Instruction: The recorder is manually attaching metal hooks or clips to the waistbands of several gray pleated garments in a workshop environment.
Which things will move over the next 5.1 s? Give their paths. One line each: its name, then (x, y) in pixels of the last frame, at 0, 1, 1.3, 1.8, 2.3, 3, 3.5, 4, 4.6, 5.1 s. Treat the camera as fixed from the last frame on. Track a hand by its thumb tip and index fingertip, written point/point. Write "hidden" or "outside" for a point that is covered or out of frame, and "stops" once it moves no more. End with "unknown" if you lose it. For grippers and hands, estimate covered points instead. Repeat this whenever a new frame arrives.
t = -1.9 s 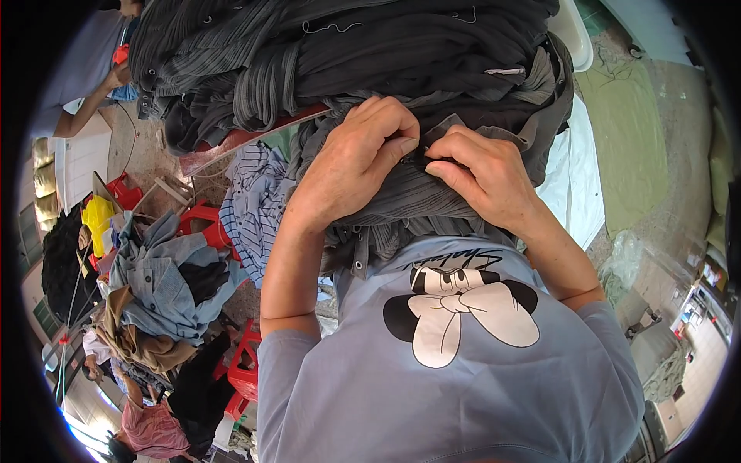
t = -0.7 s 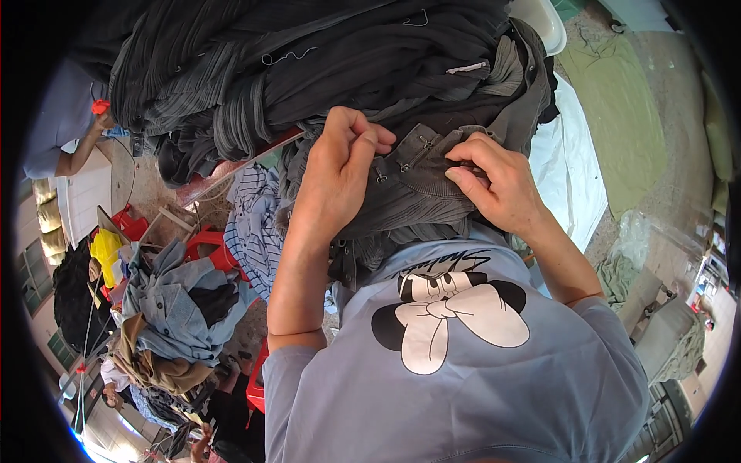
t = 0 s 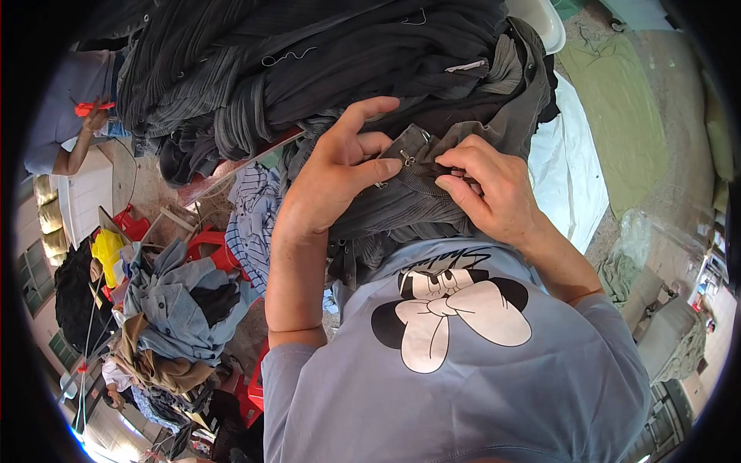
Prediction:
gray pleated garment with metal hooks: (411, 191) (409, 190) (408, 190) (418, 177) (418, 187) (426, 179) (424, 182) (443, 173) (452, 163) (428, 135)
small black thread snips: (459, 174) (441, 161) (437, 160) (458, 143) (437, 135) (452, 144) (438, 146) (442, 105) (483, 72) (526, 42)
left hand: (400, 169)/(397, 106) (397, 160)/(392, 108) (397, 164)/(394, 109) (398, 149)/(397, 106) (398, 163)/(395, 96) (393, 161)/(389, 91) (395, 163)/(394, 94) (405, 152)/(405, 80) (397, 162)/(396, 87) (353, 153)/(345, 125)
right hand: (440, 180)/(447, 164) (433, 170)/(441, 155) (430, 168)/(437, 156) (443, 151)/(444, 137) (419, 143)/(425, 131) (444, 153)/(450, 132) (436, 156)/(444, 137) (442, 137)/(425, 84) (497, 76)/(494, 92) (480, 55)/(477, 37)

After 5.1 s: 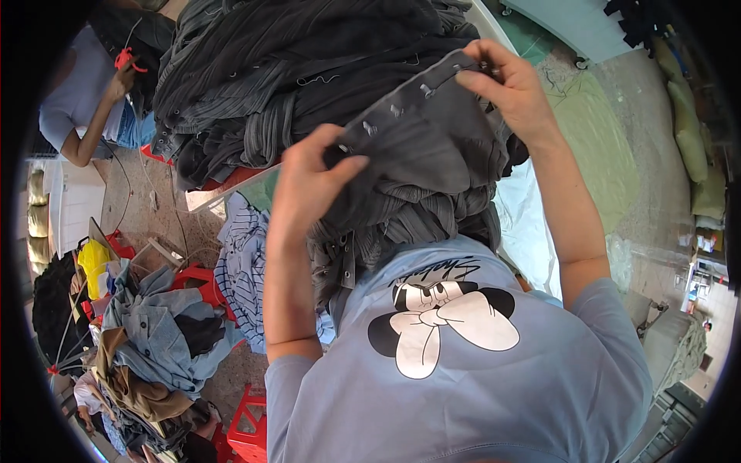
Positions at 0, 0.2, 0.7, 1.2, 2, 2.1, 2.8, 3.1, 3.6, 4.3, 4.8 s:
gray pleated garment with metal hooks: (423, 145) (388, 165) (405, 158) (415, 154) (409, 152) (410, 153) (408, 153) (409, 152) (414, 147) (413, 150) (408, 149)
small black thread snips: (489, 69) (510, 108) (502, 170) (505, 172) (507, 159) (485, 164) (478, 163) (495, 161) (496, 155) (470, 156) (483, 166)
left hand: (361, 163)/(355, 141) (274, 190)/(261, 176) (453, 176)/(474, 182) (468, 173)/(473, 169) (445, 161)/(449, 147) (449, 165)/(449, 148) (454, 167)/(450, 148) (458, 166)/(454, 145) (446, 167)/(445, 147) stops
right hand: (459, 81)/(456, 70) (491, 117)/(487, 109) (488, 168)/(488, 159) (480, 182)/(485, 157) (489, 161)/(499, 142) (481, 169)/(491, 148) (474, 168)/(481, 153) (479, 160)/(481, 153) (481, 159)/(486, 138) (465, 164)/(474, 148) (462, 168)/(468, 151)

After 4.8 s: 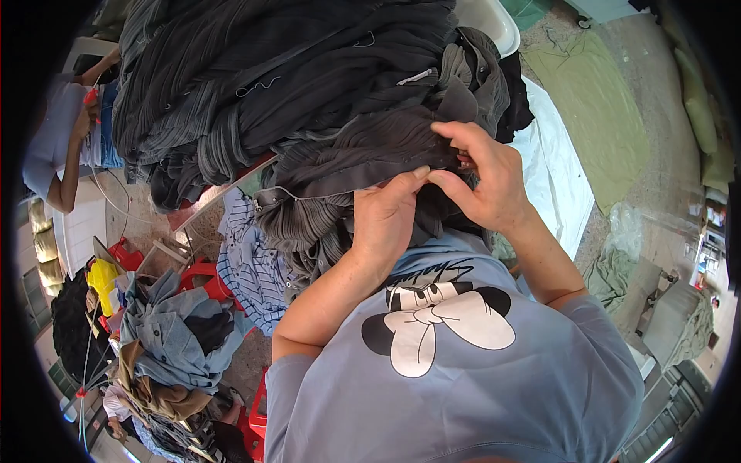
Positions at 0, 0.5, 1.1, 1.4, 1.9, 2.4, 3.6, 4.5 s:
gray pleated garment with metal hooks: (370, 148) (371, 144) (371, 145) (371, 146) (373, 144) (385, 151) (403, 141) (376, 147)
small black thread snips: (463, 160) (462, 152) (443, 155) (442, 156) (488, 139) (474, 147) (514, 126) (464, 127)
left hand: (417, 171)/(416, 145) (398, 159)/(402, 139) (403, 159)/(406, 141) (406, 160)/(409, 142) (384, 162)/(394, 140) (336, 155)/(365, 135) (318, 161)/(356, 134) (330, 172)/(345, 149)
right hand: (437, 164)/(443, 143) (441, 157)/(448, 134) (431, 163)/(440, 146) (435, 161)/(440, 147) (453, 138)/(457, 131) (446, 159)/(455, 161) (494, 133)/(496, 137) (460, 134)/(464, 116)

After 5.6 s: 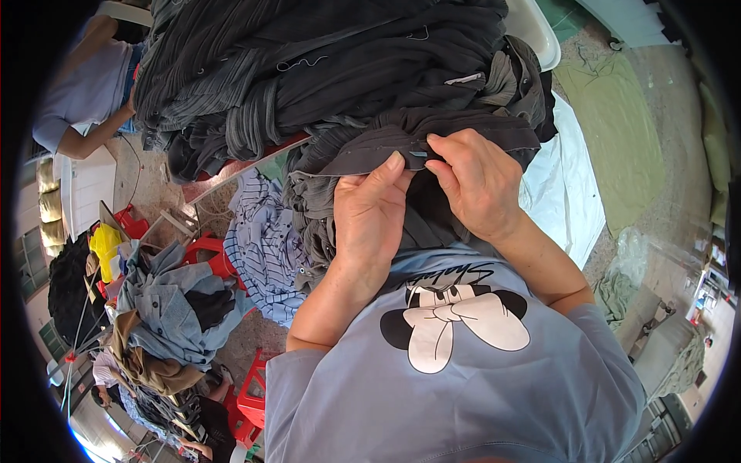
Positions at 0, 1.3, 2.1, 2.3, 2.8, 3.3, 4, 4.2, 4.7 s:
gray pleated garment with metal hooks: (399, 139) (395, 140) (382, 145) (384, 146) (386, 144) (385, 141) (384, 145) stops
small black thread snips: (427, 155) (462, 150) (435, 148) (431, 145) (434, 147) (427, 145) (452, 141) (459, 135) (427, 149)
left hand: (391, 157)/(392, 140) (385, 154)/(399, 136) (388, 152)/(404, 147) (390, 155)/(405, 154) (394, 154)/(411, 155) (390, 153)/(407, 151) (399, 151)/(415, 144) (395, 157)/(410, 144) (396, 156)/(406, 139)
right hand: (426, 163)/(435, 139) (441, 153)/(443, 138) (434, 156)/(429, 119) (432, 155)/(427, 122) (435, 156)/(432, 119) (431, 152)/(424, 119) (429, 147)/(430, 128) (438, 139)/(446, 141) (425, 159)/(431, 132)

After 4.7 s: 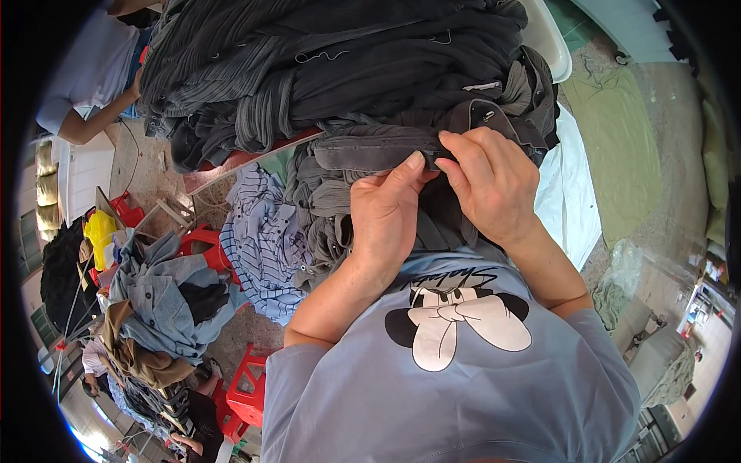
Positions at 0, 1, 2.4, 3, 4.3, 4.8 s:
gray pleated garment with metal hooks: (396, 146) (404, 139) (427, 146) (443, 146) (385, 85) (344, 109)
small black thread snips: (442, 153) (479, 148) (486, 153) (515, 131) hidden (552, 139)
left hand: (412, 158)/(422, 142) (393, 152)/(411, 148) (380, 148)/(400, 141) (385, 158)/(364, 122) (246, 27)/(267, 6) (168, 107)/(162, 86)
right hand: (439, 163)/(447, 137) (455, 149)/(461, 141) (463, 158)/(467, 150) (499, 142)/(502, 141) (531, 8)/outside (536, 127)/(537, 122)

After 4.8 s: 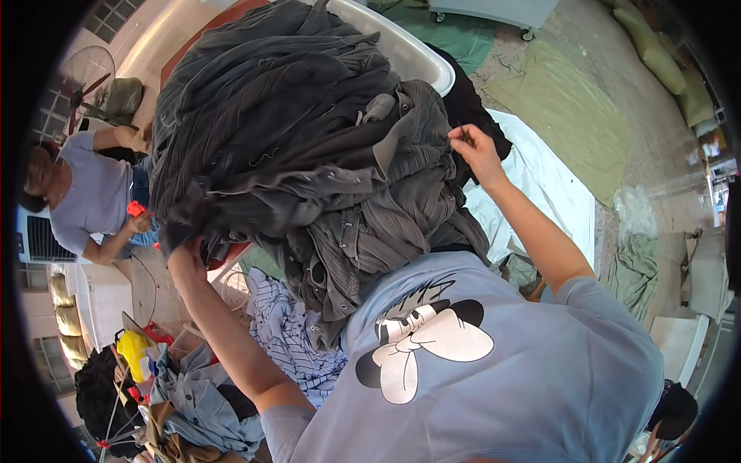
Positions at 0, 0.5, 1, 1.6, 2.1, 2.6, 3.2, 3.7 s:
gray pleated garment with metal hooks: (307, 197) (352, 173) (335, 182) (356, 181) (360, 106) outside (354, 224) (354, 224)
small black thread snips: (467, 138) (424, 122) (456, 73) (486, 105) hidden hidden (379, 157) (381, 178)
left hand: (175, 220)/(167, 207) (344, 170)/(320, 128) (303, 57)/(317, 81) (433, 193)/(422, 184) unknown
right hand: (449, 137)/(447, 133) (415, 125)/(406, 110) (424, 70)/(422, 64) (464, 94)/(460, 92) (327, 277)/(303, 279) outside (384, 165)/(372, 153) (375, 188)/(366, 180)

